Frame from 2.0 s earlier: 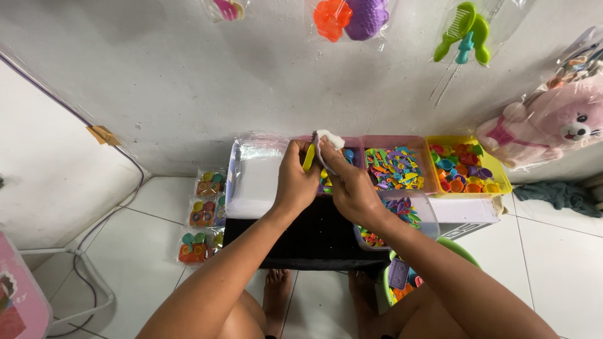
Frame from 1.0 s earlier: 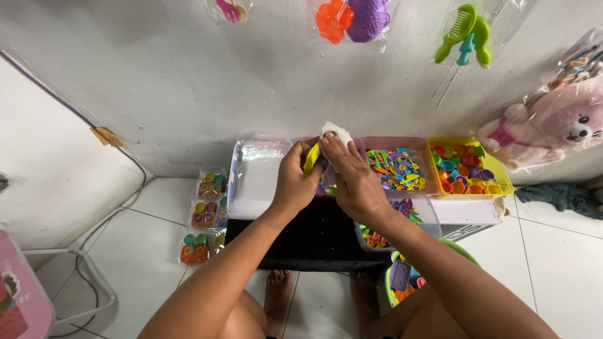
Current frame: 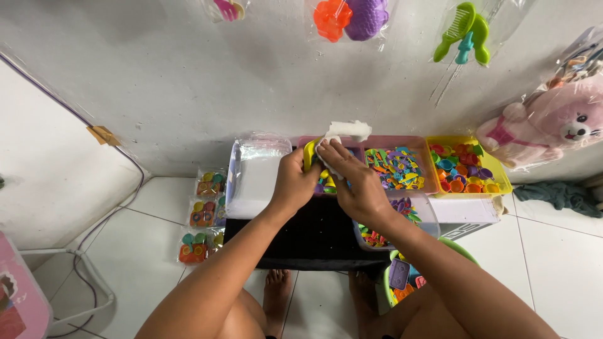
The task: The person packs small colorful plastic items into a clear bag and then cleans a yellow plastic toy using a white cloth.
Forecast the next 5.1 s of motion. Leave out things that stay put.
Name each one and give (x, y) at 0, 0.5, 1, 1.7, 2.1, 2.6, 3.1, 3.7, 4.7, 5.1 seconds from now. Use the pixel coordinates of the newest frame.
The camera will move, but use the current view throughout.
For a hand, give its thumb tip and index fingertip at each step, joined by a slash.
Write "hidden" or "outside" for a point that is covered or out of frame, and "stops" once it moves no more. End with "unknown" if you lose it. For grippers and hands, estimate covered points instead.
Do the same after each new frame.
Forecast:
yellow plastic toy stove: (311, 153) (314, 144) (314, 146) (311, 140) (318, 147) (316, 157) (308, 155) (299, 146) (305, 151) (307, 149)
white and purple cloth: (343, 137) (339, 136) (343, 134) (336, 145) (347, 141) (345, 129) (341, 136) (324, 145) (332, 136) (328, 162)
left hand: (320, 164)/(324, 158) (317, 162)/(322, 165) (319, 162)/(324, 164) (315, 157)/(317, 142) (322, 163)/(323, 143) (310, 145)/(313, 142) (294, 140)/(303, 146) (278, 137)/(290, 137) (288, 140)/(299, 141) (290, 138)/(301, 137)
right hand: (338, 168)/(320, 144) (338, 165)/(324, 134) (343, 160)/(324, 134) (345, 158)/(334, 129) (351, 157)/(340, 127) (345, 167)/(318, 137) (336, 168)/(310, 150) (326, 178)/(302, 162) (331, 166)/(313, 155) (342, 162)/(322, 144)

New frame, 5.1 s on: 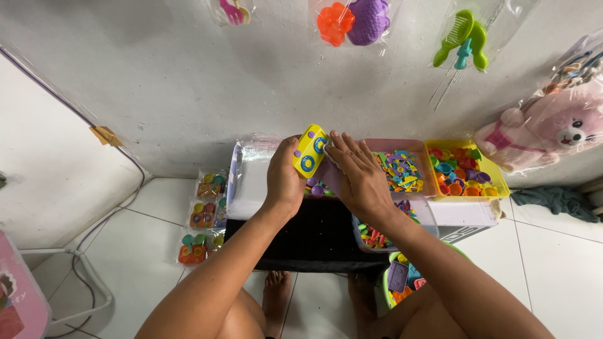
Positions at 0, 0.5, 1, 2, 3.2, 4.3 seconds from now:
yellow plastic toy stove: (310, 151) (320, 158) (321, 159) (322, 163) (316, 160) (321, 146)
white and purple cloth: (331, 164) (336, 164) (337, 166) (333, 167) (343, 172) (332, 159)
left hand: (293, 140)/(304, 139) (308, 145)/(317, 148) (307, 144)/(317, 149) (317, 150)/(325, 149) (309, 141)/(317, 146) (294, 129)/(323, 143)
right hand: (344, 164)/(325, 147) (349, 159)/(331, 139) (352, 158)/(333, 141) (348, 171)/(328, 132) (362, 149)/(352, 146) (323, 181)/(311, 174)

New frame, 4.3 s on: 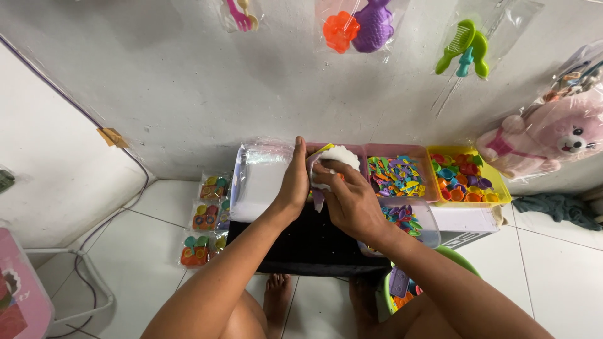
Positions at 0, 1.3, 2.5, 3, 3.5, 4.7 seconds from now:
yellow plastic toy stove: (323, 151) (303, 153) (308, 150) (314, 156) (317, 159) (310, 152)
white and purple cloth: (334, 163) (337, 157) (333, 162) (343, 152) (344, 150) (331, 167)
left hand: (297, 133)/(325, 147) (284, 141)/(299, 141) (286, 141)/(300, 140) (298, 143)/(309, 142) (306, 145)/(318, 147) (291, 139)/(302, 138)
right hand: (325, 185)/(314, 178) (327, 182)/(315, 176) (327, 186)/(313, 178) (347, 170)/(336, 161) (337, 174)/(328, 168) (324, 186)/(311, 180)

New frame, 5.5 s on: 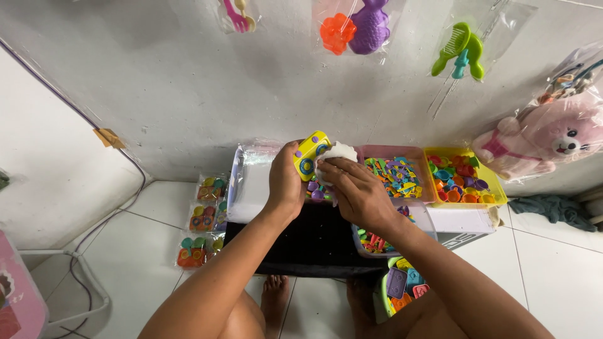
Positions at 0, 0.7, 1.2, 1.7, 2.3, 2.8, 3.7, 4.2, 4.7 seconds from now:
yellow plastic toy stove: (311, 155) (312, 151) (317, 155) (320, 158) (320, 147) (320, 146) (321, 169) (313, 165) (324, 147)
white and purple cloth: (338, 156) (338, 159) (340, 155) (344, 149) (337, 161) (340, 156) (344, 144) (345, 150) (337, 158)
left hand: (294, 142)/(305, 143) (294, 139)/(305, 139) (301, 143)/(314, 144) (307, 145)/(315, 156) (304, 139)/(309, 152) (304, 142)/(313, 150) (315, 148)/(324, 159) (303, 138)/(321, 153) (297, 135)/(325, 147)
right hand: (331, 177)/(322, 173) (340, 168)/(333, 161) (346, 163)/(336, 154) (339, 169)/(329, 164) (323, 182)/(310, 177) (326, 178)/(313, 172) (340, 165)/(333, 157) (330, 174)/(319, 168) (324, 181)/(311, 176)

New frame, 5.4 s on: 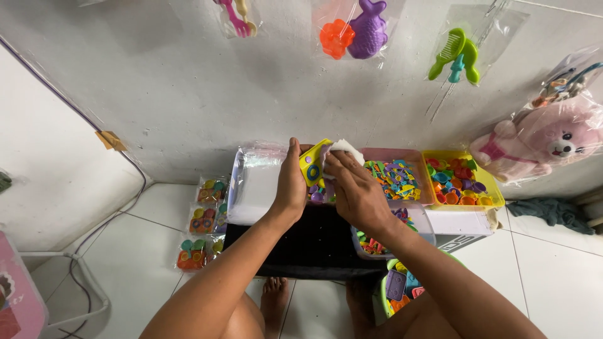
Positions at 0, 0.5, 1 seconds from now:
white and purple cloth: (343, 153) (342, 152) (338, 165)
left hand: (288, 138)/(316, 151) (296, 137)/(322, 152) (303, 141)/(321, 159)
right hand: (336, 172)/(325, 165) (334, 173)/(321, 166) (351, 167)/(342, 160)

